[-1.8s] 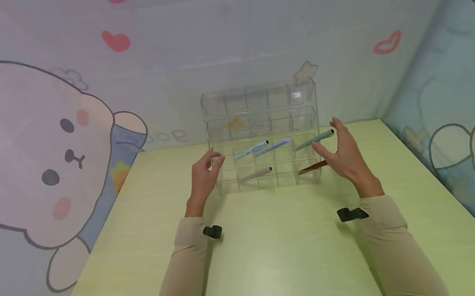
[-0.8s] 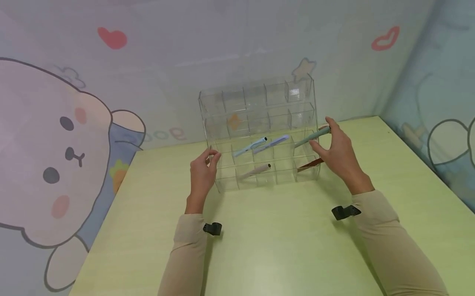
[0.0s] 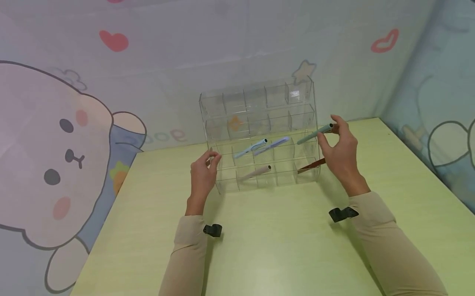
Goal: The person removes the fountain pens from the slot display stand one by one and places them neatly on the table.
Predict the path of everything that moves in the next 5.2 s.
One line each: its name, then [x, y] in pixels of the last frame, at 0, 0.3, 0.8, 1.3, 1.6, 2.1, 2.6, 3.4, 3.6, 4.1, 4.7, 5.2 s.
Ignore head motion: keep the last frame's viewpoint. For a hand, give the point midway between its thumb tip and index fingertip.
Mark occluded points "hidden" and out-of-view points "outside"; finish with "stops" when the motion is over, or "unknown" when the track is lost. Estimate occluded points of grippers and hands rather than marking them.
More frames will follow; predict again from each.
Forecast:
sage green fountain pen: [315, 134] [320, 127] [324, 127] [323, 130] [310, 138] [290, 153] [271, 173] [257, 206] [254, 213] [254, 224] [249, 231] [249, 234]
right hand: [318, 126] [323, 121] [327, 120] [322, 121] [312, 125] [291, 138] [270, 152] [248, 181] [244, 187] [246, 199] [243, 205] [243, 208]

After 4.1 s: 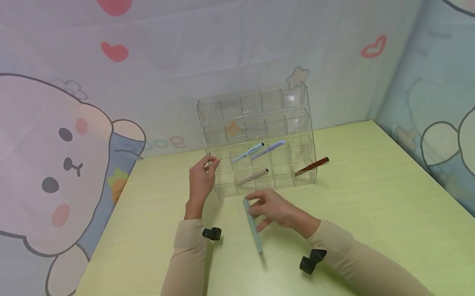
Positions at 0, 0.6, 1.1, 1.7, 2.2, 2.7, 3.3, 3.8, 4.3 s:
sage green fountain pen: [253, 226] [248, 234] [248, 237] stops
right hand: [245, 202] [242, 208] [242, 211] [244, 214] [246, 214] [245, 214] [245, 214] [244, 211] [247, 196]

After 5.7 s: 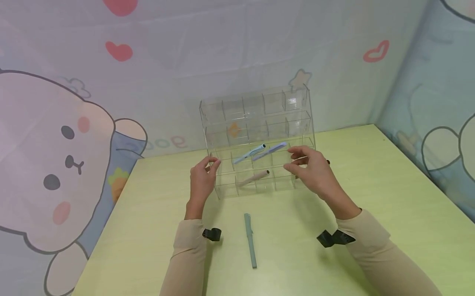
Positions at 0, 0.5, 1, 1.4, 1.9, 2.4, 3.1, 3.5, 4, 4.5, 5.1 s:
lavender fountain pen: [269, 151] [269, 151] [269, 151] [270, 152] [270, 151] [270, 151] [277, 148] [287, 145] [302, 137] [312, 139] [312, 143]
right hand: [282, 158] [286, 152] [280, 146] [276, 145] [272, 146] [270, 146] [275, 143] [286, 140] [300, 131] [309, 126] [306, 131]

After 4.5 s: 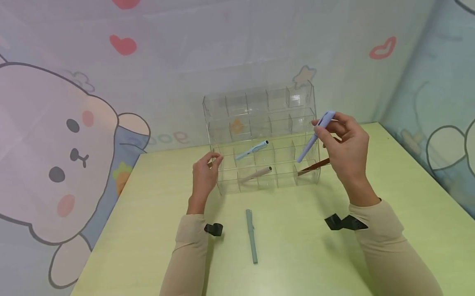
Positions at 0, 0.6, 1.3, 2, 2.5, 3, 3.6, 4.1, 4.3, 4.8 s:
lavender fountain pen: [315, 136] [315, 141] [309, 145] [305, 146] [298, 161] [296, 178] [290, 190] [284, 206] [280, 215] [272, 222]
right hand: [312, 123] [310, 128] [304, 127] [301, 129] [291, 141] [286, 158] [278, 171] [270, 188] [266, 195] [259, 203]

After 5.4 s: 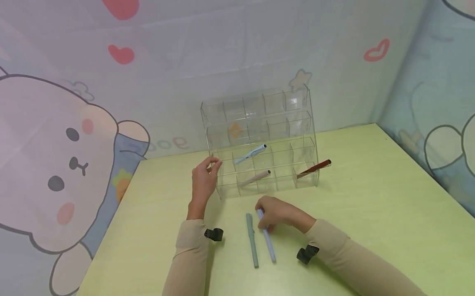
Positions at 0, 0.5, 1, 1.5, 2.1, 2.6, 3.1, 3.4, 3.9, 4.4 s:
right hand: [256, 215] [254, 217] [255, 217] [254, 216] [253, 217] [253, 213] [253, 204] [258, 195] [266, 175] [265, 160]

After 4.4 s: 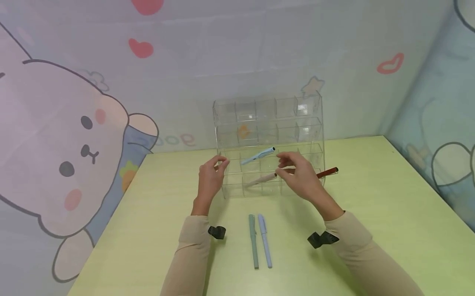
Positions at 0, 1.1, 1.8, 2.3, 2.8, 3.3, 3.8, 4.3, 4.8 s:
light blue fountain pen: [259, 155] [259, 155] [259, 156] [259, 155] [268, 153] [282, 150] [295, 151] [300, 147] [309, 145]
right hand: [272, 163] [268, 151] [258, 151] [258, 150] [269, 148] [287, 143] [298, 137] [308, 132] [311, 129]

